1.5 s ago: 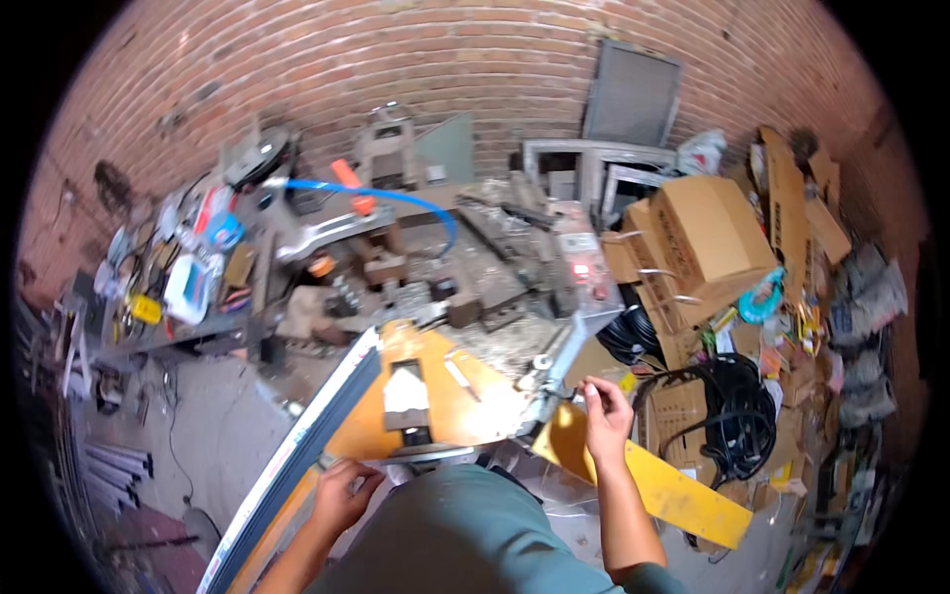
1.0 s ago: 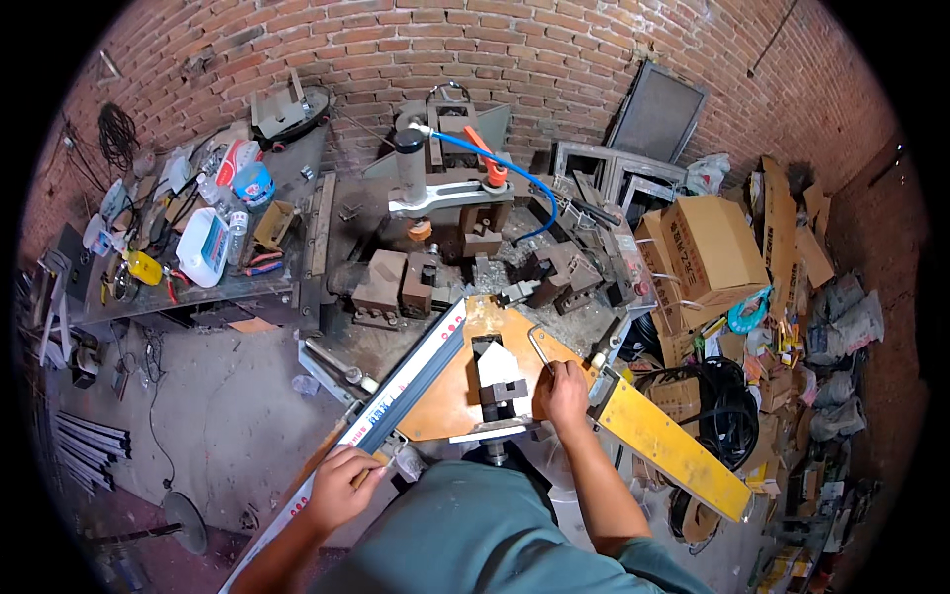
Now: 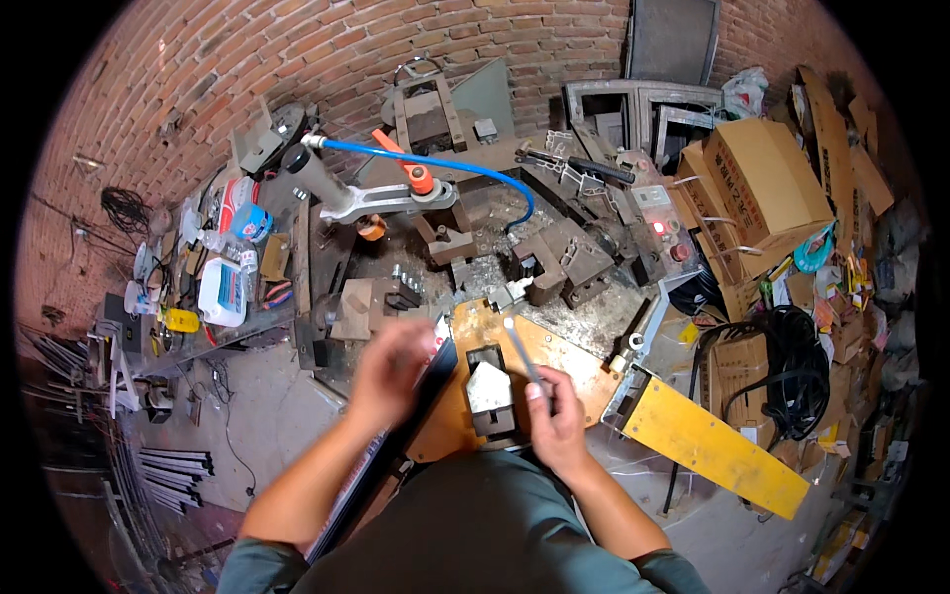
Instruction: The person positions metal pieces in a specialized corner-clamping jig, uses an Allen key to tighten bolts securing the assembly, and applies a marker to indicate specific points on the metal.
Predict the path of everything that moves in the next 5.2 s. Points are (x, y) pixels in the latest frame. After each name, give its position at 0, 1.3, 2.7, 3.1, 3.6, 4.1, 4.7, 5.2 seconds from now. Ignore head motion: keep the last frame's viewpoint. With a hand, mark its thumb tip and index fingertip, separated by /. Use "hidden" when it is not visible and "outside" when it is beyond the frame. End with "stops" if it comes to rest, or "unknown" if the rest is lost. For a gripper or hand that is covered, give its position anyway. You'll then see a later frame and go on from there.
L-shaped steel Allen key: (525, 358) (359, 269) (396, 280) (399, 280) (394, 280) (398, 280) (413, 281) hidden
left hand: (426, 345)/(426, 327) (350, 269)/(352, 257) (387, 276)/(392, 273) (404, 279)/(383, 278) (412, 286)/(376, 276) (407, 292)/(392, 275) (401, 281)/(390, 277) (389, 258)/(385, 255)
right hand: (527, 388)/(531, 372) (543, 359)/(545, 348) stops

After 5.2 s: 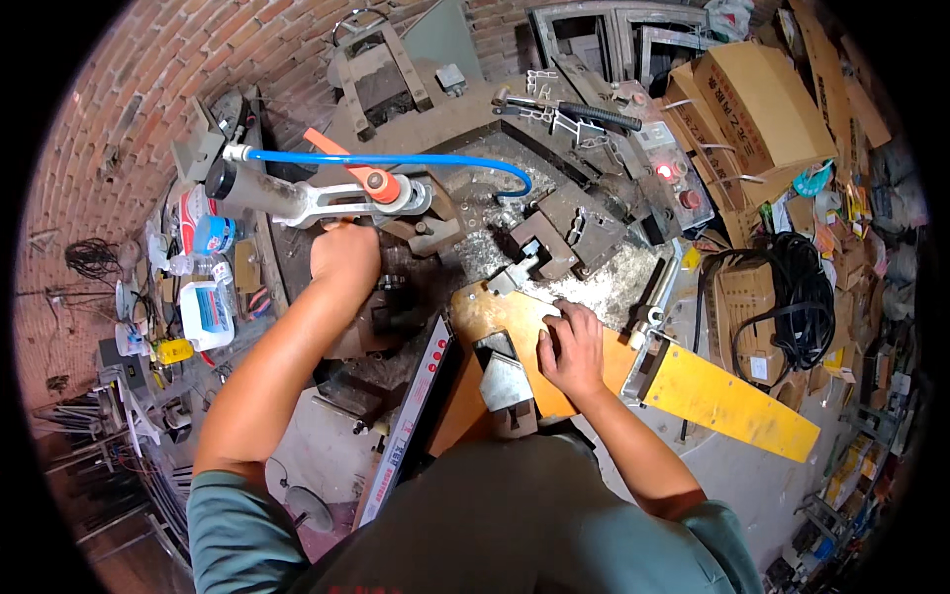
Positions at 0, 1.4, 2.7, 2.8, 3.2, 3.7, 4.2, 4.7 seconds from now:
L-shaped steel Allen key: hidden (376, 265) (392, 243) (392, 242) (345, 265) (465, 416) (553, 337) (549, 337)
left hand: (358, 250)/(353, 246) (352, 274)/(359, 264) (400, 255)/(385, 252) (395, 252)/(384, 246) (343, 270)/(341, 262) (468, 421)/(475, 403) (387, 290)/(385, 275) (400, 282)/(382, 269)
right hand: (547, 335)/(550, 322) (548, 338)/(552, 324) (544, 338)/(547, 323) (544, 336)/(547, 322) (547, 337)/(550, 324) (500, 413)/(487, 391) (572, 354)/(573, 342) (569, 357)/(573, 343)

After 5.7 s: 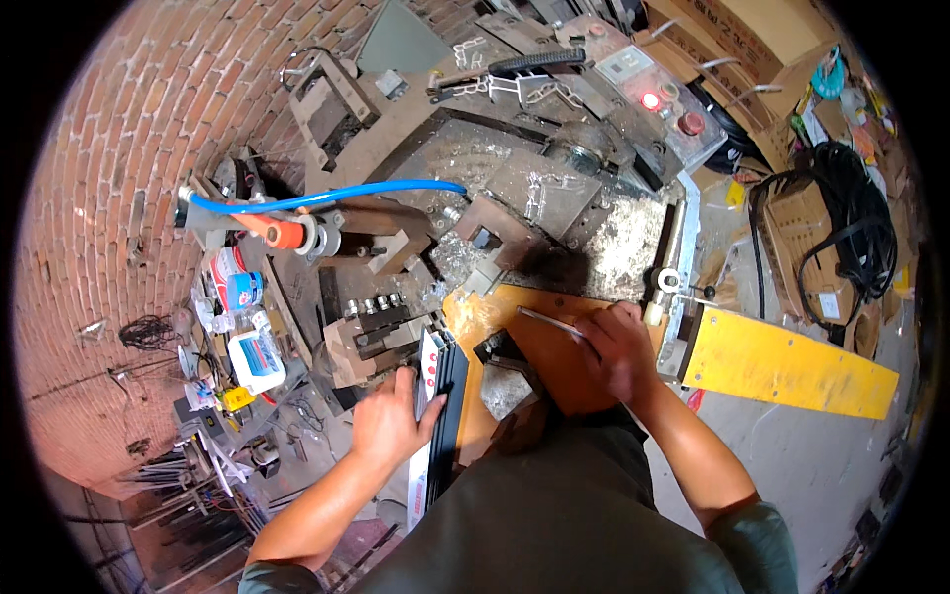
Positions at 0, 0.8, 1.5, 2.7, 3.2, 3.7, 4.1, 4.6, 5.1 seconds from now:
L-shaped steel Allen key: (555, 322) (552, 317) (554, 317) (341, 276) (362, 282) (367, 283) (371, 285) (371, 283) (351, 264)
long dark aluminium profile with white printed film: (430, 434) (449, 439) stops
left hand: (436, 399)/(407, 380) (413, 328)/(417, 304) (420, 324)/(416, 311) (324, 286)/(319, 285) (343, 292)/(348, 288) (351, 295)/(355, 292) (361, 288)/(358, 290) (363, 287)/(350, 300) (327, 291)/(327, 286)
right hand: (581, 341)/(579, 326) (578, 332)/(578, 319) (579, 332)/(578, 321) (552, 340)/(554, 325) (555, 338)/(556, 323) (558, 334)/(558, 324) (554, 336)/(553, 324) stops

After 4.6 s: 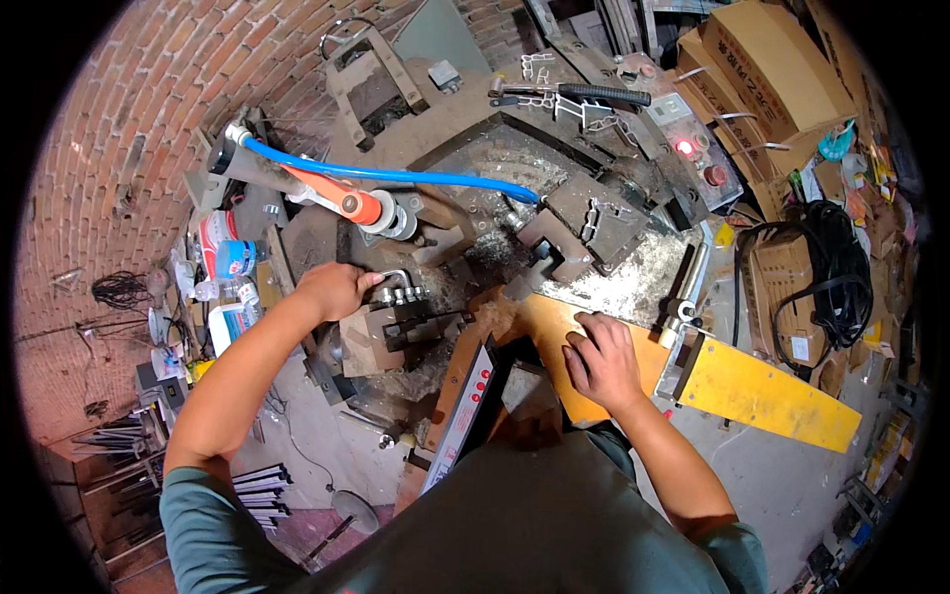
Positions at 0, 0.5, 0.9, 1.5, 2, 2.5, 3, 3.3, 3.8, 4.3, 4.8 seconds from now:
L-shaped steel Allen key: (387, 273) (375, 251) (341, 279) (527, 355) (557, 335) (557, 331) stops
left hand: (381, 276)/(362, 287) (347, 276)/(345, 270) (333, 300)/(318, 306) (449, 333)/(434, 308) (395, 285)/(384, 275) (434, 333)/(424, 301) (426, 316)/(423, 306) (425, 320)/(426, 307) (427, 322)/(426, 307) (429, 318)/(435, 303) (431, 322)/(437, 308)
right hand: (570, 350)/(572, 336) (564, 348)/(567, 334) (567, 347)/(570, 335) (557, 374)/(565, 368) (582, 352)/(592, 347) stops

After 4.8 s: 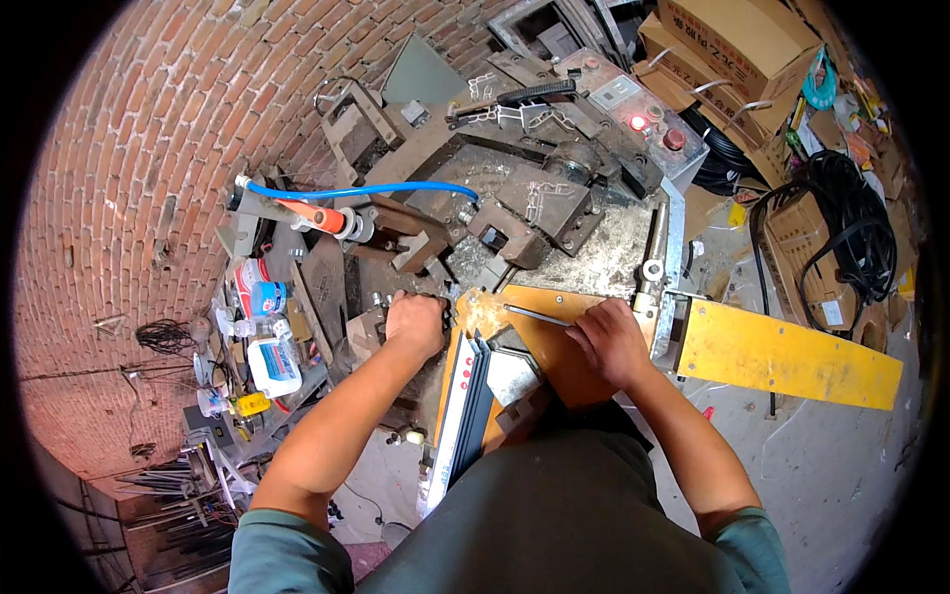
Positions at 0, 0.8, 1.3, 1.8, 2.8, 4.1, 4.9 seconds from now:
L-shaped steel Allen key: (542, 316) (542, 316) (543, 317) (544, 316) (543, 319) (485, 373) (398, 286)
left hand: (431, 329)/(438, 317) (431, 330)/(432, 322) (433, 331)/(441, 309) (438, 332)/(439, 314) (408, 298)/(397, 295) (463, 400)/(469, 371) (386, 295)/(387, 293)
right hand: (571, 334)/(580, 328) (572, 333)/(582, 328) (571, 332)/(579, 326) (572, 332)/(582, 328) (572, 336)/(581, 329) (490, 389)/(494, 379) (581, 334)/(583, 316)

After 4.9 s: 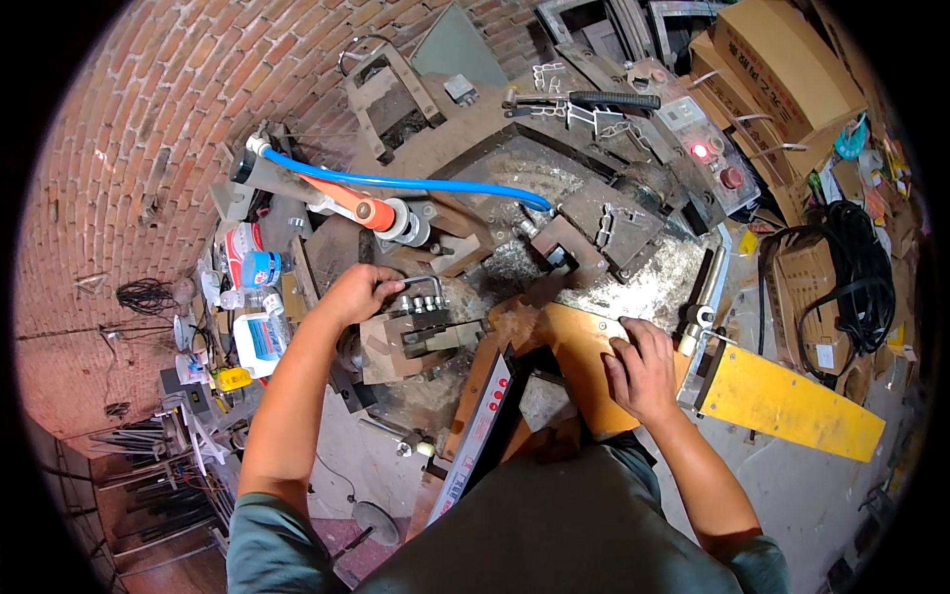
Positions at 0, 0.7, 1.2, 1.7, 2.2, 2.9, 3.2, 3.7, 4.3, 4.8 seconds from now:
left hand: (401, 288)/(401, 285) (394, 291)/(403, 283) (377, 297)/(398, 278) (417, 306)/(381, 293) (400, 295)/(388, 281) (373, 288)/(373, 287) (386, 294)/(388, 292) (382, 291)/(385, 286) (380, 296)/(382, 292) (378, 284)/(380, 282)

